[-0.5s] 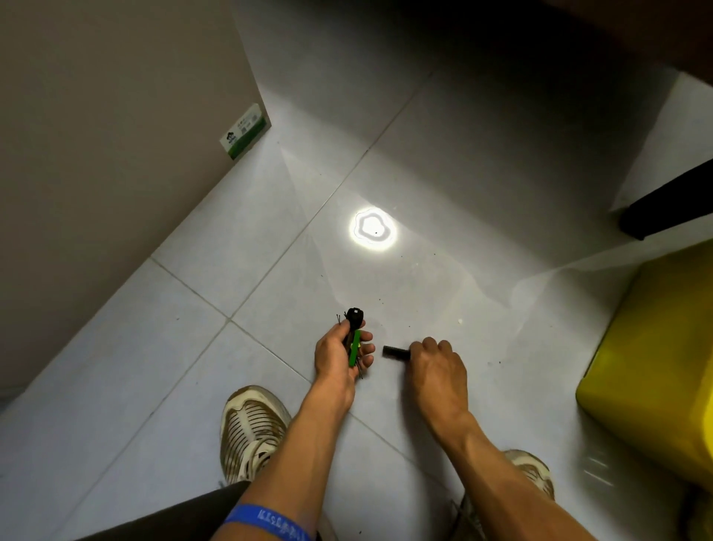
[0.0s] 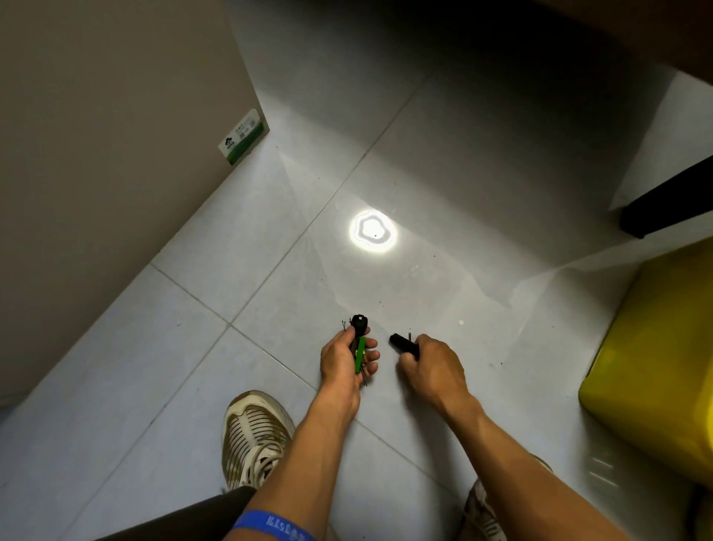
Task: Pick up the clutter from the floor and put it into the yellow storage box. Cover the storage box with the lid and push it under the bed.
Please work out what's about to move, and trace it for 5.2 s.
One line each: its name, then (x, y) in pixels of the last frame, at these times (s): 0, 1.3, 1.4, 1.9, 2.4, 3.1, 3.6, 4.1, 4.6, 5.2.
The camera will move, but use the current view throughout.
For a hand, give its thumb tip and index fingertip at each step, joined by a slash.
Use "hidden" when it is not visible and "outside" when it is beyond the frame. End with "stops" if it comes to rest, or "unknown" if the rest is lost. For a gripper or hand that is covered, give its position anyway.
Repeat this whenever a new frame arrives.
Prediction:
green and black stapler: (359, 342) outside outside outside outside hidden hidden hidden hidden hidden
purple pen: hidden hidden hidden outside (612, 315) (612, 315) hidden hidden hidden hidden
yellow storage box: (662, 363) (662, 363) (662, 363) outside outside (599, 309) (529, 309) (455, 403) (455, 403) hidden
white lid with yellow handle: hidden outside outside outside outside outside hidden outside (522, 318) (522, 281)
left hand: (359, 328)/(372, 333) (450, 337)/(444, 311) (427, 338)/(432, 317) outside (598, 415)/(617, 390) (610, 423)/(600, 392) (627, 376)/(568, 339) (374, 204)/(357, 243) (337, 255)/(331, 282) (340, 244)/(332, 269)
right hand: (410, 352)/(416, 358) (536, 375)/(528, 360) (552, 373)/(549, 354) (694, 411)/outside (615, 509)/(605, 480) outside outside unknown

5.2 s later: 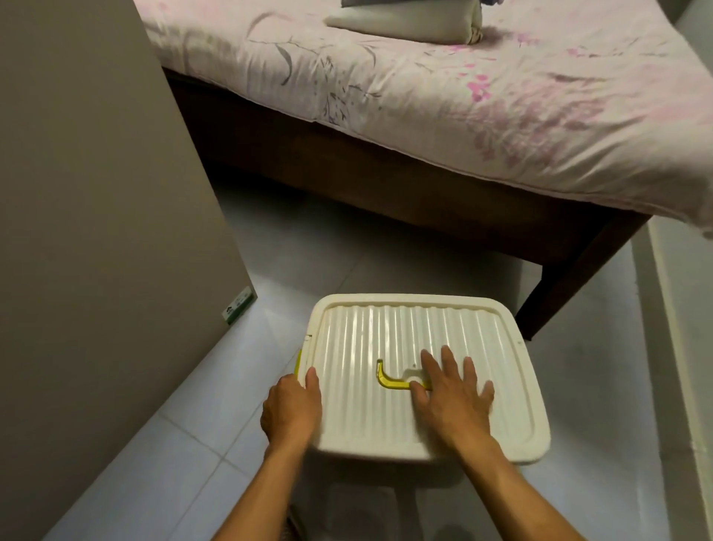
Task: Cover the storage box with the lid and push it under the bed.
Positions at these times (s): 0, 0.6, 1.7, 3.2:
white lid with yellow handle: (421, 376) (424, 374) (419, 374) (447, 251)
left hand: (309, 368)/(306, 387) (312, 365)/(308, 357) (415, 435)/(401, 369) (385, 293)/(363, 252)
right hand: (411, 380)/(425, 346) (420, 409)/(425, 352) (520, 380)/(531, 388) (498, 304)/(500, 296)

